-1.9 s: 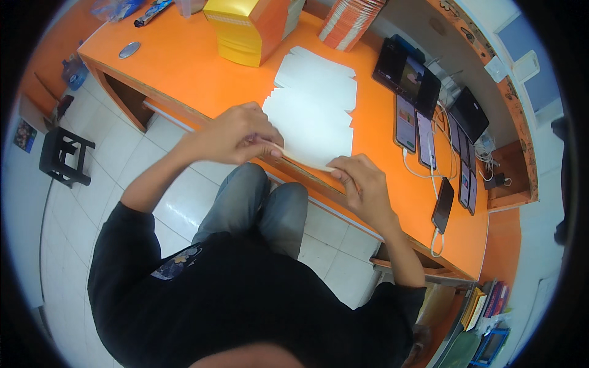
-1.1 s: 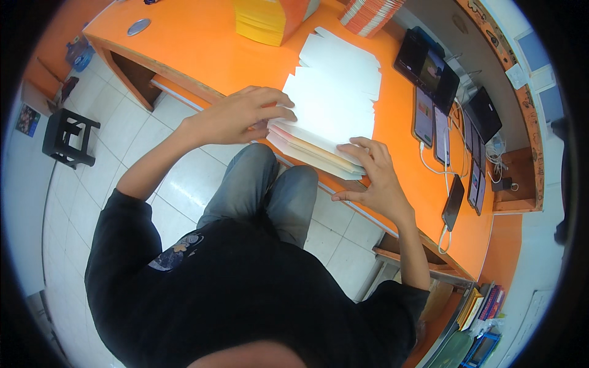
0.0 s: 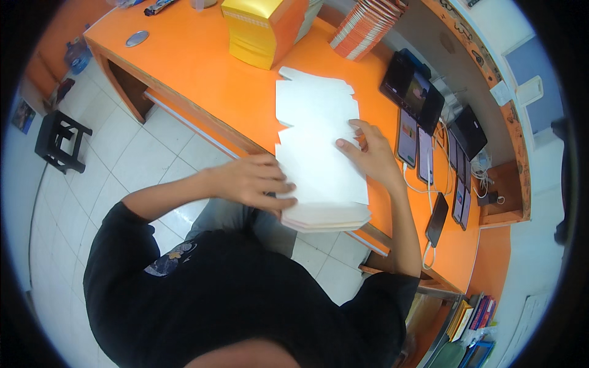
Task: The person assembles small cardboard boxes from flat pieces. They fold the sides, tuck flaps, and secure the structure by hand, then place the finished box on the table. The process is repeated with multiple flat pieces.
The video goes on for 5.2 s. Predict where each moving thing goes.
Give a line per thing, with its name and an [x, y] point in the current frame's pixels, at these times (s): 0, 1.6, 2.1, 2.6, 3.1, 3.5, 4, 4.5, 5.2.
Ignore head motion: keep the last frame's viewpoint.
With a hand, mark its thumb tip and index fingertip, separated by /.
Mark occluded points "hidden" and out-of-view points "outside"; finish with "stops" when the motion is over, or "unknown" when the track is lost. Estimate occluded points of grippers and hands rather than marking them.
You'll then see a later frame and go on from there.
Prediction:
stack of flat white box blanks: [320, 149] [336, 160] [330, 154] stops
printed cardboard food box: [320, 147] [336, 158] [335, 160] [335, 163] [334, 169] [322, 177] [267, 207] [250, 241] [253, 237]
left hand: [280, 211]/[291, 198] [286, 190]/[302, 154] [288, 190]/[300, 156] [288, 190]/[298, 156] [284, 188]/[298, 162] [259, 185]/[280, 174] [206, 241]/[214, 222] [222, 243]/[231, 222] [216, 211]/[219, 206]
right hand: [339, 146]/[353, 126] [384, 274]/[389, 233] outside/[442, 343] outside/[432, 343] outside [342, 223]/[360, 185] [277, 257]/[261, 242] [246, 252]/[252, 251] [232, 223]/[232, 219]

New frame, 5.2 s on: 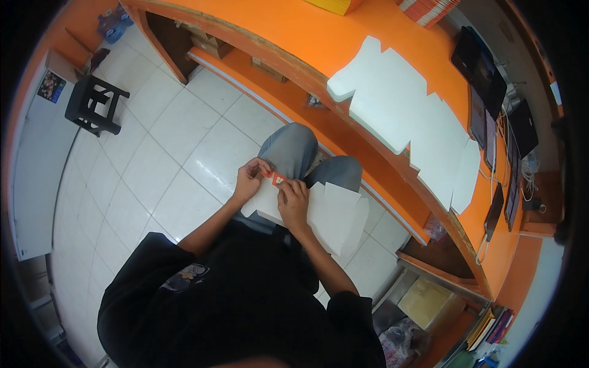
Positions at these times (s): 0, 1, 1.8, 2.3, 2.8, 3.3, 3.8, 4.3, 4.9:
printed cardboard food box: [304, 204] [312, 171] [314, 166] [299, 122] [303, 129] [306, 128] [298, 154] [297, 188] [301, 190]
left hand: [265, 172]/[269, 166] [328, 190]/[328, 178] [333, 210]/[342, 194] [294, 151]/[295, 136] [296, 165]/[298, 155] [301, 163]/[302, 156] [314, 194]/[322, 177] [318, 214]/[323, 200] [323, 211]/[330, 202]
right hand: [282, 187]/[282, 182] [347, 185]/[351, 180] [325, 205]/[342, 203] [444, 141]/[439, 121] [482, 87]/[487, 67] [462, 141]/[468, 112] [314, 202]/[324, 186] [327, 217]/[337, 208] [329, 215]/[340, 209]

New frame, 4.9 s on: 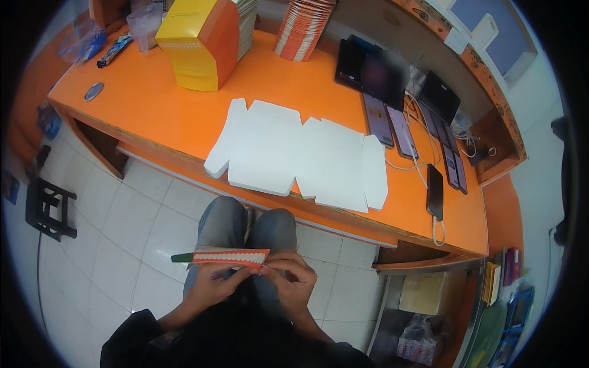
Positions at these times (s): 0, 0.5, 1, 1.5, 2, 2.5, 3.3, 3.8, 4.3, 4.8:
printed cardboard food box: [225, 259] [245, 250] [255, 269] [243, 261] [249, 260] [269, 260] [270, 257] [274, 254] [274, 255] [276, 264]
left hand: [252, 270]/[254, 261] [267, 278]/[271, 251] [257, 271]/[243, 221] [251, 263]/[253, 228] [245, 264]/[251, 239] [249, 255]/[243, 253] [248, 255]/[244, 251] [247, 258]/[246, 253] [248, 254]/[246, 249] [251, 268]/[251, 261]
right hand: [258, 271]/[265, 264] [267, 256]/[277, 252] [295, 242]/[302, 236] [272, 247]/[284, 235] [264, 250]/[274, 239] [255, 258]/[259, 255] [254, 260]/[257, 252] [255, 258]/[257, 250] [254, 258]/[256, 251] [265, 262]/[264, 253]

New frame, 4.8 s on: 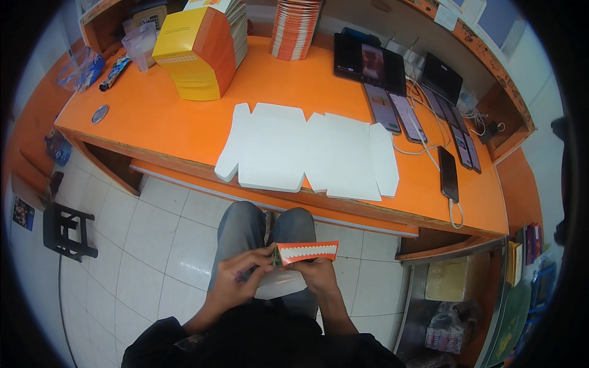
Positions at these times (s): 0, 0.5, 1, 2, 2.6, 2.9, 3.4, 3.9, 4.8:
printed cardboard food box: [294, 262] [295, 254] [297, 246] [264, 245] [296, 240] [315, 266] [315, 263] [311, 266] [323, 275]
left hand: [270, 267]/[269, 261] [277, 269]/[279, 252] [274, 265]/[280, 242] [260, 262]/[248, 249] [249, 276]/[248, 274] [240, 259]/[235, 261] [258, 263]/[255, 258] [259, 265]/[256, 258] [273, 272]/[268, 258]
right hand: [284, 261]/[283, 252] [290, 254]/[287, 245] [286, 249]/[281, 239] [264, 257]/[262, 247] [276, 276]/[278, 269] [267, 275]/[273, 257] [263, 262]/[272, 244] [252, 270]/[261, 251] [281, 275]/[282, 253]

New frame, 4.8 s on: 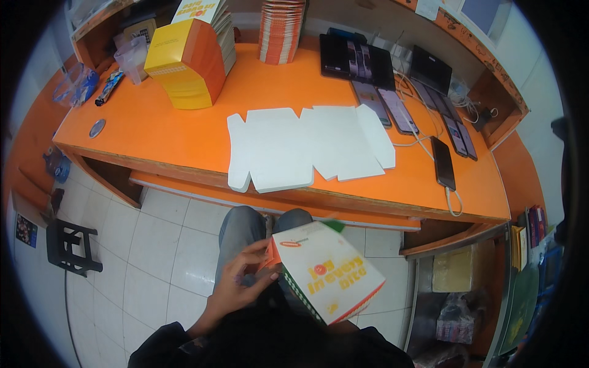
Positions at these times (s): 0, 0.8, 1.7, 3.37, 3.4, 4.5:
printed cardboard food box: [324, 271] [288, 233] [274, 277] [283, 275] [283, 276] [300, 271]
left hand: [273, 272]/[267, 257] [247, 247]/[245, 238] [227, 269]/[230, 259] [238, 258]/[231, 250] [238, 258]/[230, 250] [251, 264]/[243, 251]
right hand: [283, 274]/[282, 253] [244, 284]/[251, 250] [253, 275]/[249, 273] [251, 272]/[249, 268] [253, 273]/[251, 269] [249, 256]/[247, 256]

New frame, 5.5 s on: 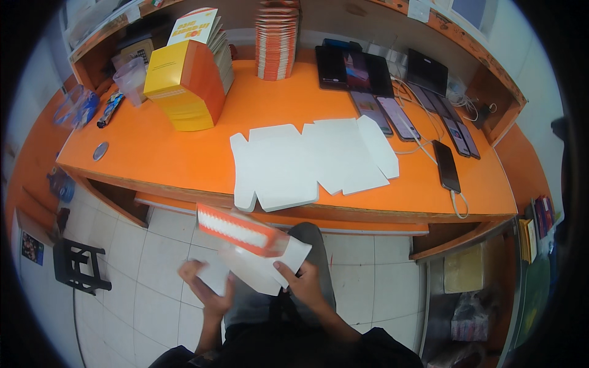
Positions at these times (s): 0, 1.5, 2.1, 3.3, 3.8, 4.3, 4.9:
printed cardboard food box: [258, 248] [219, 302] [201, 293] [318, 263] [227, 256] [243, 261] [262, 247]
left hand: [235, 280]/[210, 263] [258, 276]/[257, 268] [256, 275]/[253, 267] [271, 300]/[250, 275] [207, 248]/[207, 243] [223, 251]/[229, 250] [237, 256]/[216, 255]
right hand: [273, 268]/[273, 263] [269, 272]/[265, 267] [264, 271]/[261, 264] [321, 241]/[330, 233] [286, 268]/[284, 254] [271, 261]/[272, 242] [303, 244]/[300, 244]

